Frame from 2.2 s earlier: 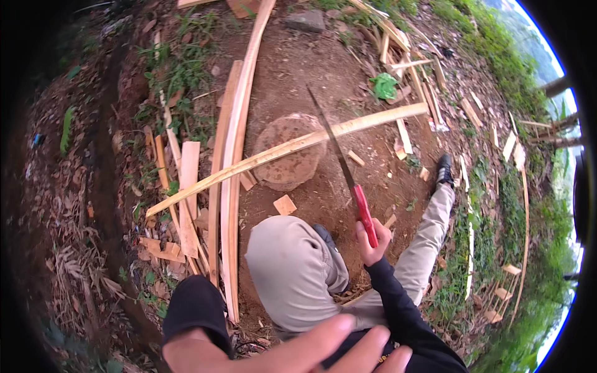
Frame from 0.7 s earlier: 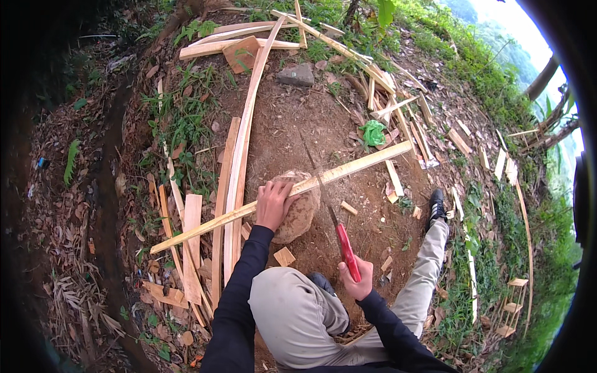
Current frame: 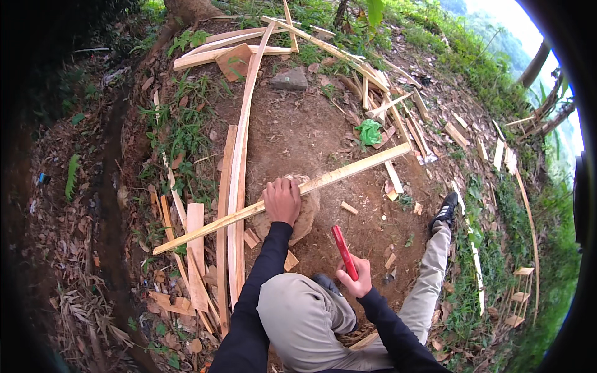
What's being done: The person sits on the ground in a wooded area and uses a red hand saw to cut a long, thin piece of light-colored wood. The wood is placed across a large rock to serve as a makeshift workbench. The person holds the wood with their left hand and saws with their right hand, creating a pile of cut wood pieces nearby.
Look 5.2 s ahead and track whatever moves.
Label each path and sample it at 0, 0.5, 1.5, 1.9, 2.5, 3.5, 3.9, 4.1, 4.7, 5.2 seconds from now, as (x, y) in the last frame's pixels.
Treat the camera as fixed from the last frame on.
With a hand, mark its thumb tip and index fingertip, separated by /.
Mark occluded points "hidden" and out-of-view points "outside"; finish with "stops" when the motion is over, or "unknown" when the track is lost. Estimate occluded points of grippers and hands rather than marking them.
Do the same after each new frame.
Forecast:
right hand: (336, 269)/(341, 270) (346, 261)/(343, 264) (337, 263)/(336, 271) (338, 256)/(340, 263) (323, 271)/(340, 275) (339, 254)/(348, 265) (334, 260)/(345, 267) (329, 266)/(345, 270) (344, 253)/(350, 265) (342, 262)/(348, 270)

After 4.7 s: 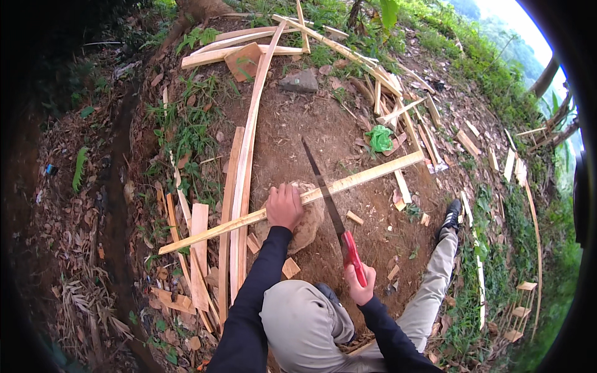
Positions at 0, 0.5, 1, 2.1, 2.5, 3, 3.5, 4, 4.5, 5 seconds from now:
red-handled hand saw: (339, 226) (339, 235) (330, 221) (337, 223) (332, 216) (334, 224) stops
left hand: (297, 190)/(292, 195) (297, 190)/(292, 194) (299, 190)/(292, 194) (297, 191)/(292, 194) (297, 191)/(292, 194) (298, 192)/(292, 194) (313, 204)/(301, 193) stops

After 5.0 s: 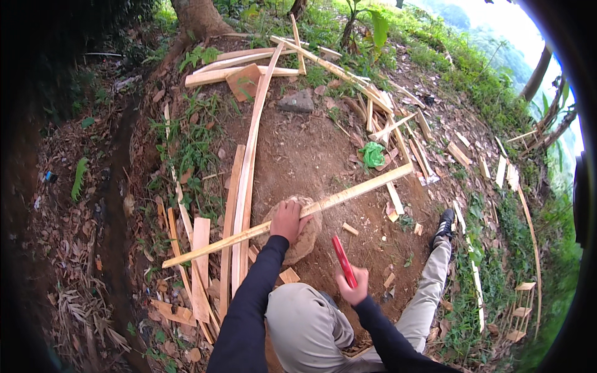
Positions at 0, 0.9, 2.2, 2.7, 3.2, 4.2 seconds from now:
red-handled hand saw: (330, 230) (336, 235) (333, 225) (338, 246) (341, 246) (331, 225)
right hand: (339, 274)/(343, 280) (345, 279)/(349, 284) (343, 269)/(345, 274) (345, 286)/(348, 289) (349, 287)/(350, 290) (339, 271)/(341, 276)

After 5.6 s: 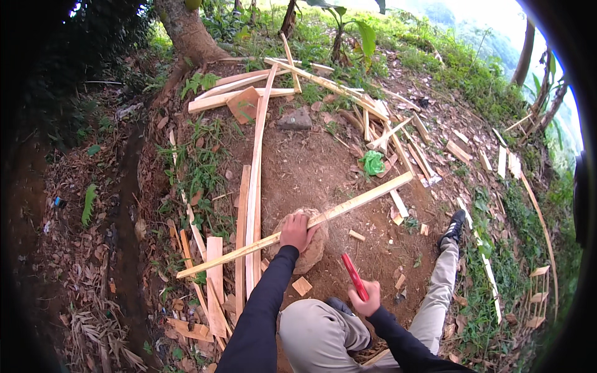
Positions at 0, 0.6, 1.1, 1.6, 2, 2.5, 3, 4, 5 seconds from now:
red-handled hand saw: (340, 249) (327, 222) (326, 221) (331, 228) (327, 226) (334, 240) (342, 262) (343, 247) (338, 240)
right hand: (351, 288)/(355, 292) (339, 264)/(345, 269) (339, 263)/(345, 268) (341, 270)/(348, 276) (338, 269)/(344, 274) (340, 280)/(342, 283) (350, 297)/(352, 301) (351, 287)/(356, 293) (348, 284)/(351, 288)

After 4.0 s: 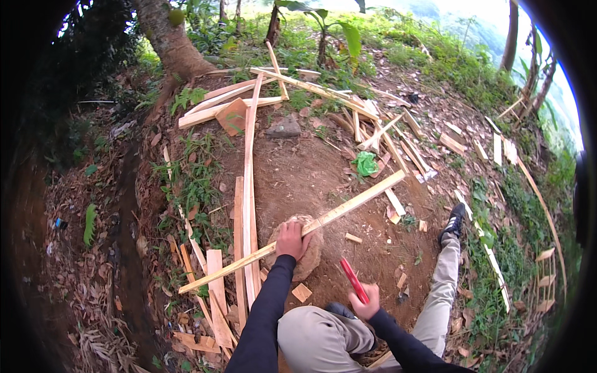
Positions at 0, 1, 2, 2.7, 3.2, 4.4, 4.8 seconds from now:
red-handled hand saw: (339, 253) (333, 246) (326, 235) (340, 257) (344, 263) (329, 239) (335, 250)
right hand: (349, 292)/(355, 298) (346, 289)/(350, 293) (342, 277)/(347, 281) (351, 293)/(355, 297) (355, 299)/(359, 304) (345, 280)/(350, 284) (346, 291)/(353, 294)

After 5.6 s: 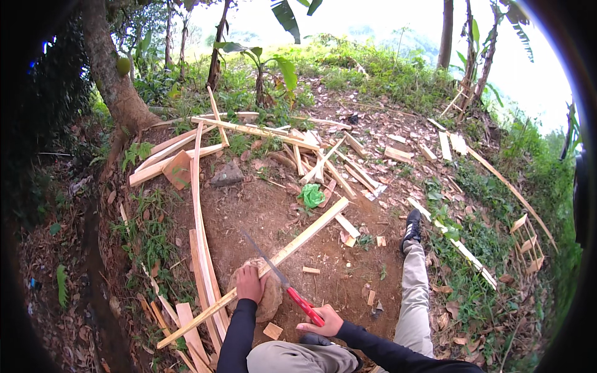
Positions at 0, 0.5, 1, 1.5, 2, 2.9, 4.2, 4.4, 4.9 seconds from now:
red-handled hand saw: (283, 282) (291, 283) (292, 279) (295, 281) (292, 280) (298, 288) (292, 279) (311, 293) (302, 285)
right hand: (299, 330)/(314, 325) (308, 313)/(312, 311) (323, 301)/(321, 315) (324, 302)/(320, 310) (312, 312)/(320, 310) (321, 314)/(323, 315) (319, 306)/(324, 310) (333, 319)/(336, 321) (326, 314)/(330, 318)

